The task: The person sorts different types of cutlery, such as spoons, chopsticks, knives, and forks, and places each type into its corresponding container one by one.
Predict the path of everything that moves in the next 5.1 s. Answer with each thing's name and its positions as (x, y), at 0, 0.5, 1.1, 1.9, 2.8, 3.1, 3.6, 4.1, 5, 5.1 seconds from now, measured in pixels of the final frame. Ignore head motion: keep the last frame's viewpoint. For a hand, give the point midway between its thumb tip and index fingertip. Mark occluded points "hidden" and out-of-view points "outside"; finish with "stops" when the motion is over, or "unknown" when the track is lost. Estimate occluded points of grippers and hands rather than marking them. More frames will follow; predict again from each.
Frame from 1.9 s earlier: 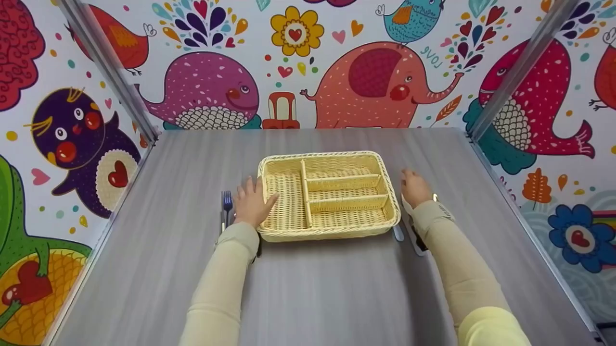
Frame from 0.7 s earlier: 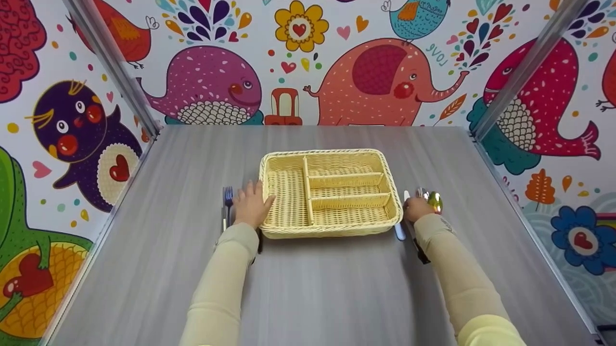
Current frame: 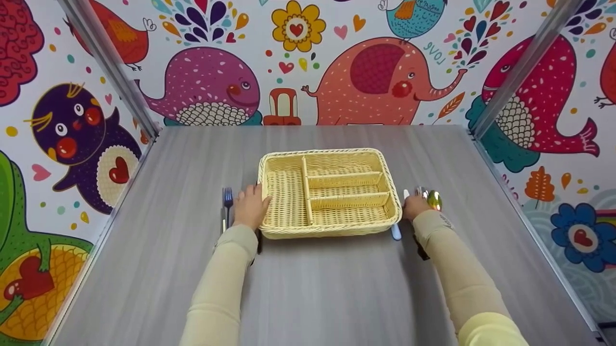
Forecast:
silver table knife: hidden hidden (409, 173) (351, 201) (353, 221) stops
light blue plastic knife: (396, 230) (396, 230) (396, 230) (396, 230) (396, 230) (396, 230) (396, 230) (396, 230) (405, 215) (406, 205)

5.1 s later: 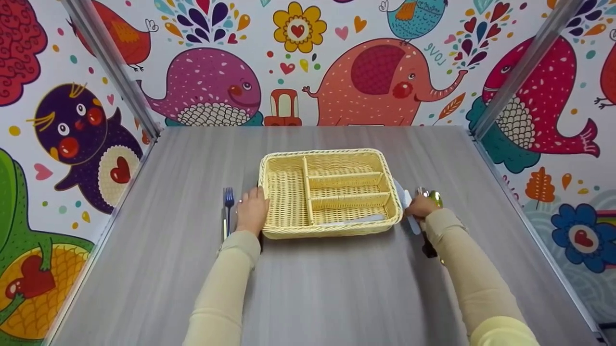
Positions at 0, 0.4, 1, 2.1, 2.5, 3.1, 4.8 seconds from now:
light blue plastic knife: (406, 205) (396, 170) (348, 197) (349, 215) stops
right hand: (408, 218) (402, 187) (363, 203) (364, 207) (387, 191) (424, 217) (416, 214)

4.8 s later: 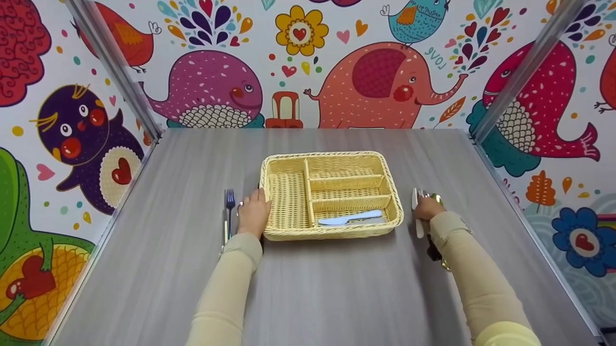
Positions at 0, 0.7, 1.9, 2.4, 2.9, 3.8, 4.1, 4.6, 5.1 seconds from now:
white plastic knife: (417, 212) (359, 187) (348, 219) stops
gold spoon: (438, 199) (438, 199) (438, 199) (438, 199) (438, 218) (445, 202) (420, 177) (356, 173) (342, 191)
right hand: (417, 217) (367, 194) (362, 201) unknown

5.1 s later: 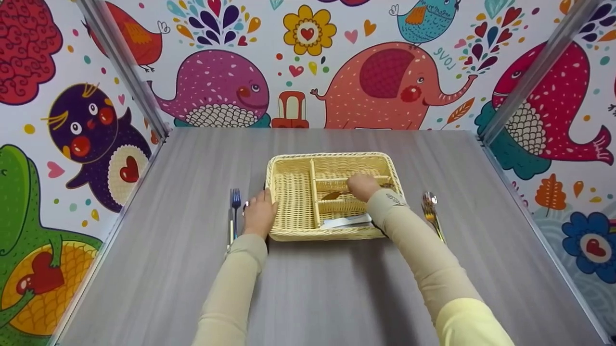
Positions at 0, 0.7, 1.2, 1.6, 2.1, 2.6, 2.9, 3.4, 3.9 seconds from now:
silver spoon: (437, 218) (437, 218) (437, 218) (444, 224) (446, 223) (449, 206) (423, 179) (367, 182) (351, 195)
right hand: (354, 193) (407, 184) unknown

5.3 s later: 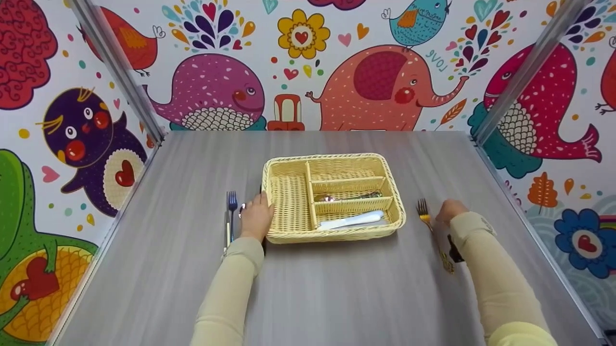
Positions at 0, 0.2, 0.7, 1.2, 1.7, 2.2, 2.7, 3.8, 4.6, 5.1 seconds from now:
gold fork: (434, 235) (433, 232) (434, 233) (436, 202) (371, 168) (348, 188) (352, 195) stops
left hand: (269, 203) (269, 202) (268, 202) (269, 203) (269, 202) (268, 202) (268, 202) (269, 202) (225, 244) (227, 242)
right hand: (439, 225) (432, 240) (434, 240) (434, 212) (378, 179) (352, 190) (351, 192) (388, 189) stops

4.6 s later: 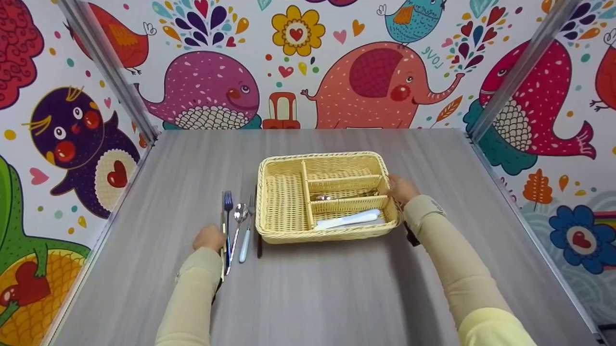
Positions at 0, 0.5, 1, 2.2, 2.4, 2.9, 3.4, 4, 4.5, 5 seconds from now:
metal chopsticks with cream handles: (223, 227) (224, 226) (221, 228) (223, 227) (223, 227) (224, 227) (223, 226) (260, 178) (297, 173) (308, 183)
left hand: (221, 245) (223, 243) (219, 237) (222, 238) (221, 238) (225, 242) (223, 239) (258, 191) (296, 187) (308, 182)

